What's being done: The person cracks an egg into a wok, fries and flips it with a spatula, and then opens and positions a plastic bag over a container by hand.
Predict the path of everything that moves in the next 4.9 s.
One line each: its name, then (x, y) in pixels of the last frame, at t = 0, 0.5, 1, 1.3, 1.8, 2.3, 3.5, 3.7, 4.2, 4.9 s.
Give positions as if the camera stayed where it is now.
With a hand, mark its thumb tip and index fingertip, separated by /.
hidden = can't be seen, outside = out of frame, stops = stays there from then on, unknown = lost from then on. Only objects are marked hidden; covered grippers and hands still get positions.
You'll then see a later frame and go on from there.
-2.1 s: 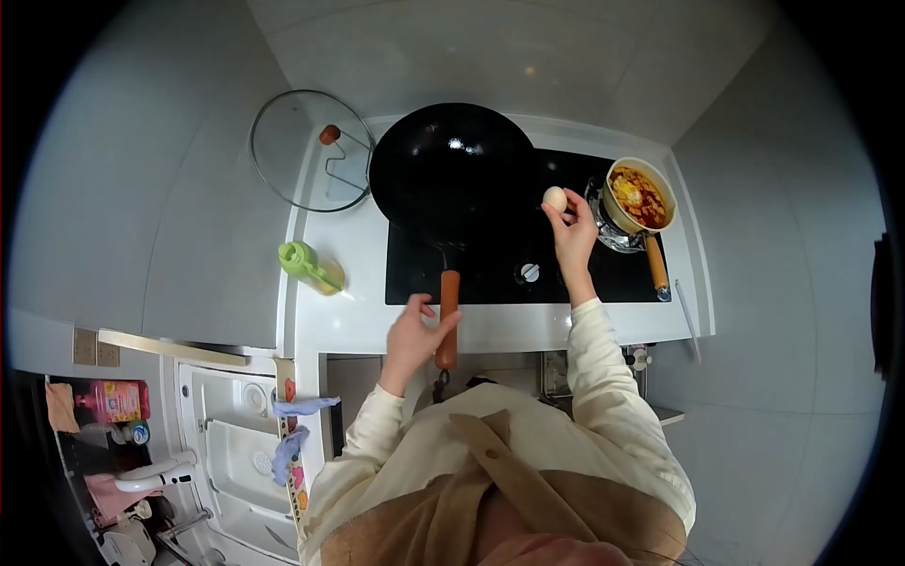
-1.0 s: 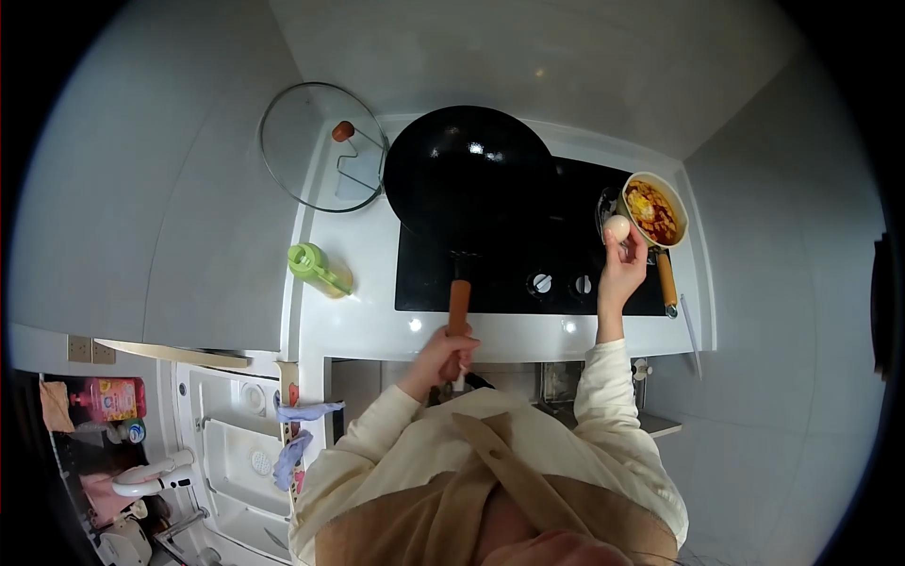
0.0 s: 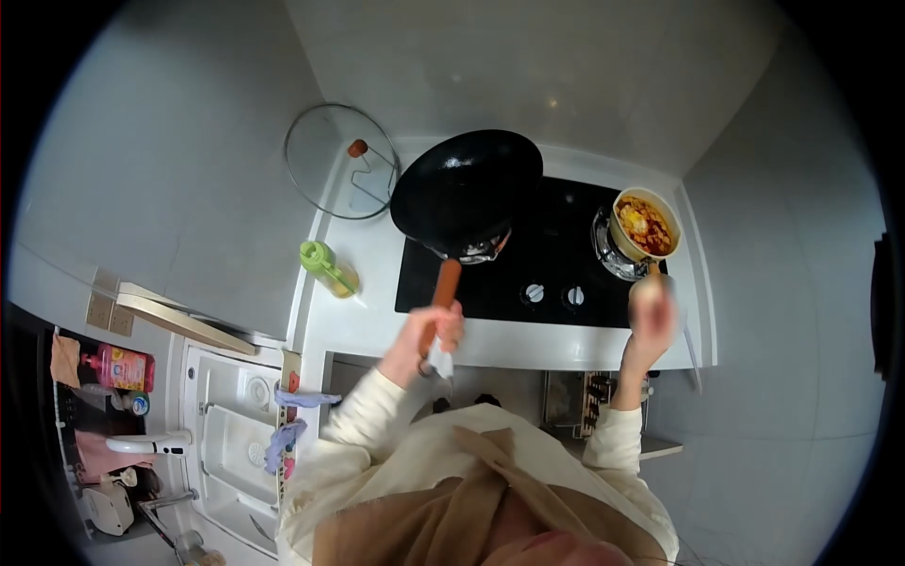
egg / its cracked shell: (646, 291) (582, 236) (556, 219) (542, 224) (491, 167) (467, 181) (466, 176) (464, 136) (471, 81) (464, 143)
white paper tissue: (440, 361) (441, 368) (443, 375) (438, 376) (438, 280) (439, 202) hidden hidden hidden hidden
left hand: (451, 314)/(449, 311) (461, 333)/(456, 326) (455, 339)/(450, 334) (452, 338)/(447, 333) (423, 275)/(414, 295) (466, 187)/(468, 170) (455, 180)/(456, 169) (454, 132)/(456, 124) (453, 73)/(457, 64) (438, 150)/(453, 130)
right hand: (638, 298)/(659, 285) (575, 241)/(589, 227) (548, 223)/(564, 212) (537, 230)/(552, 217) (485, 165)/(491, 163) (464, 174)/(464, 180) (477, 184)/(466, 174) (473, 138)/(458, 133) (488, 89)/(474, 77) (479, 148)/(467, 136)

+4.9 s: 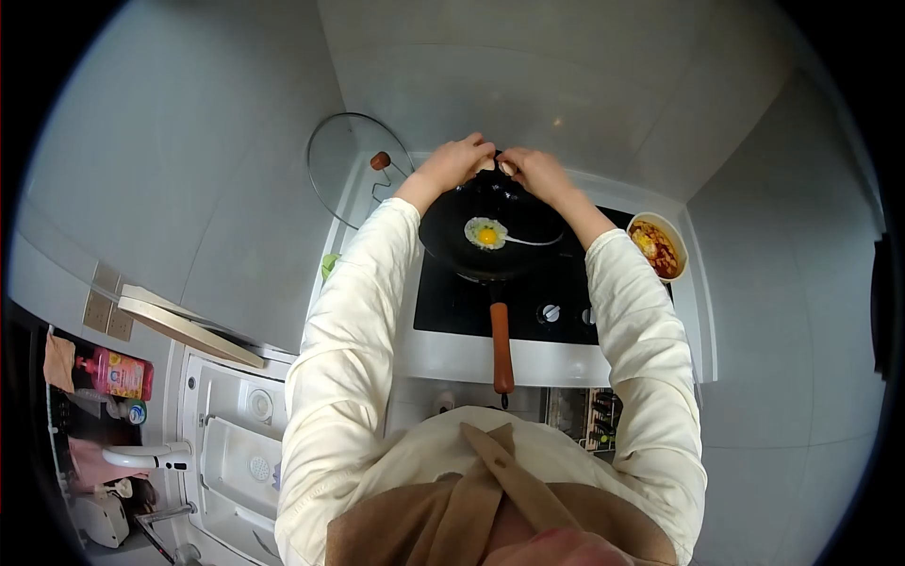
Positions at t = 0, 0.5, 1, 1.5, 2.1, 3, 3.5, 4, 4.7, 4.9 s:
egg / its cracked shell: (499, 166) (505, 140) (530, 83) (520, 157) (519, 152) outside outside outside stops
white paper tissue: hidden hidden hidden (456, 185) (482, 231) outside hidden hidden hidden hidden
left hand: (473, 171)/(490, 152) (477, 148)/(497, 129) (482, 63)/(503, 40) (481, 174)/(491, 149) (497, 175)/(504, 161) outside outside outside outside outside
right hand: (513, 172)/(502, 159) (520, 149)/(511, 134) (540, 93)/(531, 70) (524, 167)/(522, 144) (530, 172)/(527, 132) outside outside outside outside outside

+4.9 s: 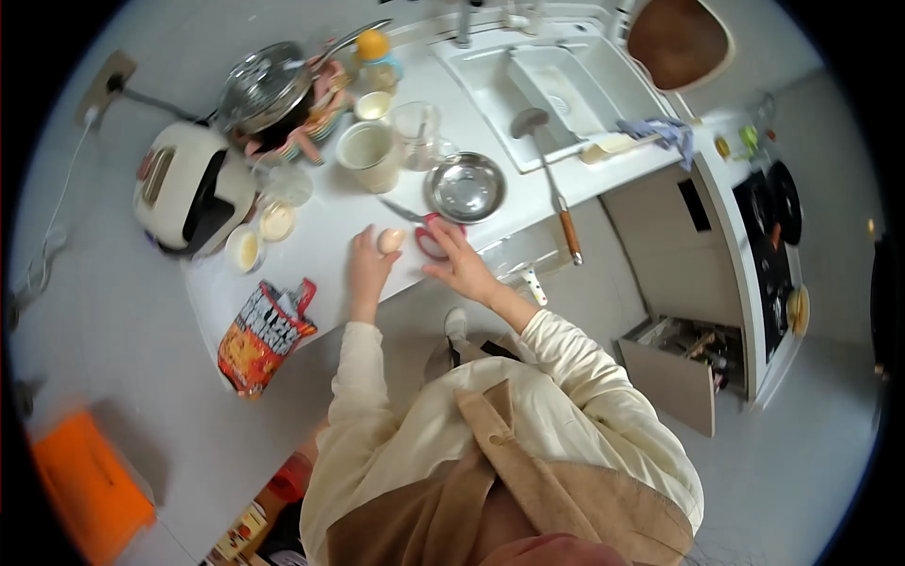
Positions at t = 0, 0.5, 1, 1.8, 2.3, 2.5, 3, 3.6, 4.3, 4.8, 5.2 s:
white paper tissue: hidden (611, 315) (709, 335) (720, 300) (721, 310) stops
white seasoning spoon with attached lid: hidden hidden hidden (712, 384) (711, 393) (709, 391) (709, 394) (713, 401) stops
left hand: (397, 253)/(370, 225) (615, 305)/(612, 283) (715, 329)/(713, 322) (725, 288)/(719, 298) (725, 301)/(721, 308) stops
right hand: (426, 270)/(432, 224) (606, 315)/(606, 308) (734, 392)/(730, 390) (713, 386)/(713, 390) (713, 394)/(712, 398) (710, 390)/(711, 394) (711, 396)/(709, 401) (715, 405)/(712, 409) (723, 404)/(722, 409) (722, 404)/(721, 410) (718, 409)/(716, 413)

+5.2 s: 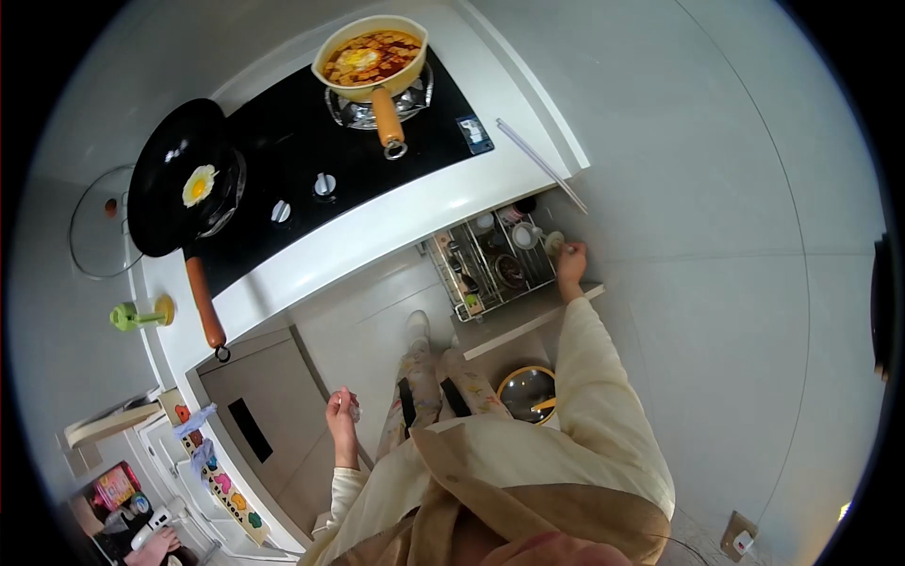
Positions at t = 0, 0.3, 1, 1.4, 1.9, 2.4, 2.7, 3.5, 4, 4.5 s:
white paper tissue: (355, 412) (340, 407) (246, 401) (247, 406) (250, 411) (251, 413) (252, 413) (256, 419) (252, 415) (292, 396)
white seasoning spoon with attached lid: (554, 243) (555, 247) (134, 151) (136, 147) (131, 146) (131, 143) (133, 145) (131, 143) (121, 141) (488, 159)
left hand: (344, 388)/(353, 401) (324, 383)/(337, 393) (228, 385)/(241, 391) (229, 392)/(241, 397) (232, 399)/(246, 403) (234, 401)/(247, 407) (233, 400)/(246, 405) (236, 405)/(249, 410) (234, 400)/(248, 406) (275, 371)/(288, 384)
right hand: (563, 242)/(570, 244) (574, 250)/(580, 251) (133, 138)/(141, 127) (135, 137)/(143, 128) (127, 137)/(137, 128) (128, 131)/(133, 123) (129, 135)/(139, 124) (127, 135)/(134, 123) (119, 130)/(128, 122) (546, 151)/(543, 157)

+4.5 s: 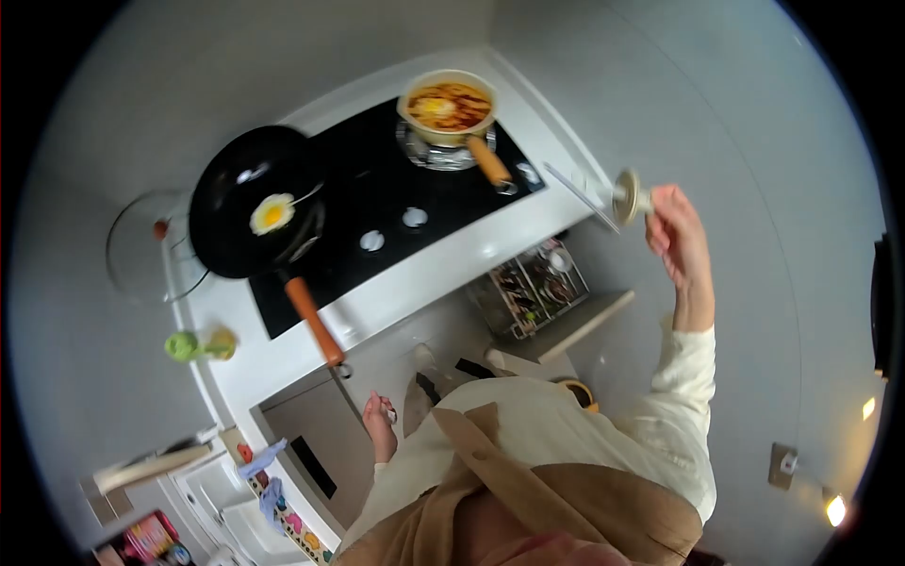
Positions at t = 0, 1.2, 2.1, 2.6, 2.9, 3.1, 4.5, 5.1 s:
white paper tissue: (390, 415) (474, 435) (350, 387) hidden hidden hidden hidden hidden
white seasoning spoon with attached lid: (626, 198) (553, 257) hidden hidden hidden hidden hidden hidden
left hand: (371, 393)/(385, 404) (456, 415)/(468, 427) (320, 377)/(324, 361) (333, 338)/(308, 314) (335, 337)/(317, 309) (347, 334)/(328, 305) (336, 310)/(327, 306) (341, 331)/(334, 315)
right hand: (658, 195)/(653, 198) (556, 257)/(559, 250) (348, 307)/(350, 315) (294, 334)/(303, 331) (300, 330)/(309, 327) (312, 331)/(320, 327) (303, 310)/(315, 314) (315, 324)/(326, 327)

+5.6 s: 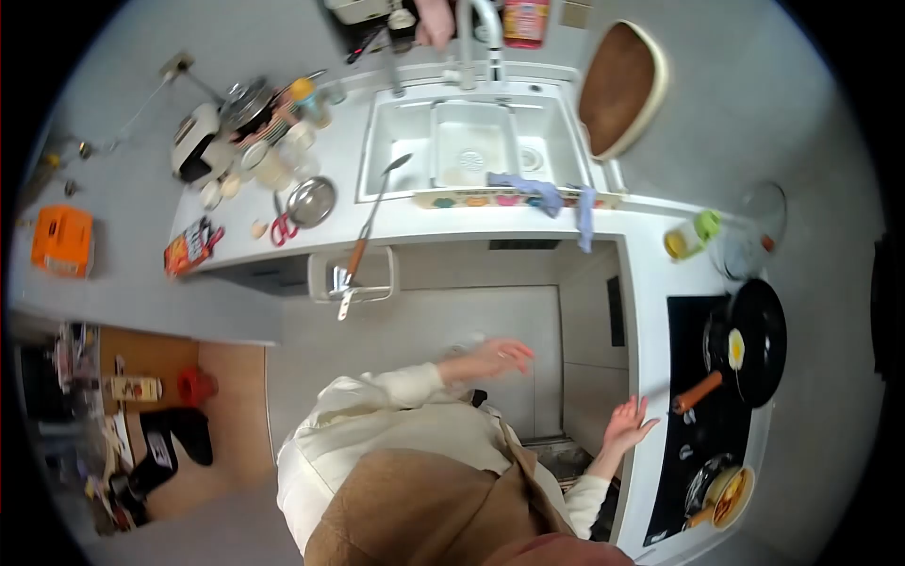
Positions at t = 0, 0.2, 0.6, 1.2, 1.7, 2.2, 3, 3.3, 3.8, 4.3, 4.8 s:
white paper tissue: hidden hidden hidden (541, 331) (645, 409) (665, 410) (662, 402) (663, 396) stops
metal spatula with wooden handle: (369, 224) (369, 224) (371, 225) (593, 256) (805, 433) (792, 387) (791, 378) (787, 377) (787, 377) (788, 383) (779, 388)
left hand: (523, 361)/(529, 355) (411, 277)/(397, 267) (368, 261)/(361, 258) (558, 345)/(572, 336) (680, 406)/(669, 402) (690, 407)/(685, 411) (687, 395)/(683, 402) (688, 391)/(684, 398) stops
right hand: (657, 417)/(645, 395) (598, 392)/(581, 382) (417, 285)/(414, 291) (520, 350)/(549, 325) (786, 486)/(792, 488) (804, 409)/(806, 415) (805, 397)/(809, 401) (801, 404)/(805, 406) (805, 394)/(811, 384) (801, 408)/(800, 407) (787, 417)/(783, 418)

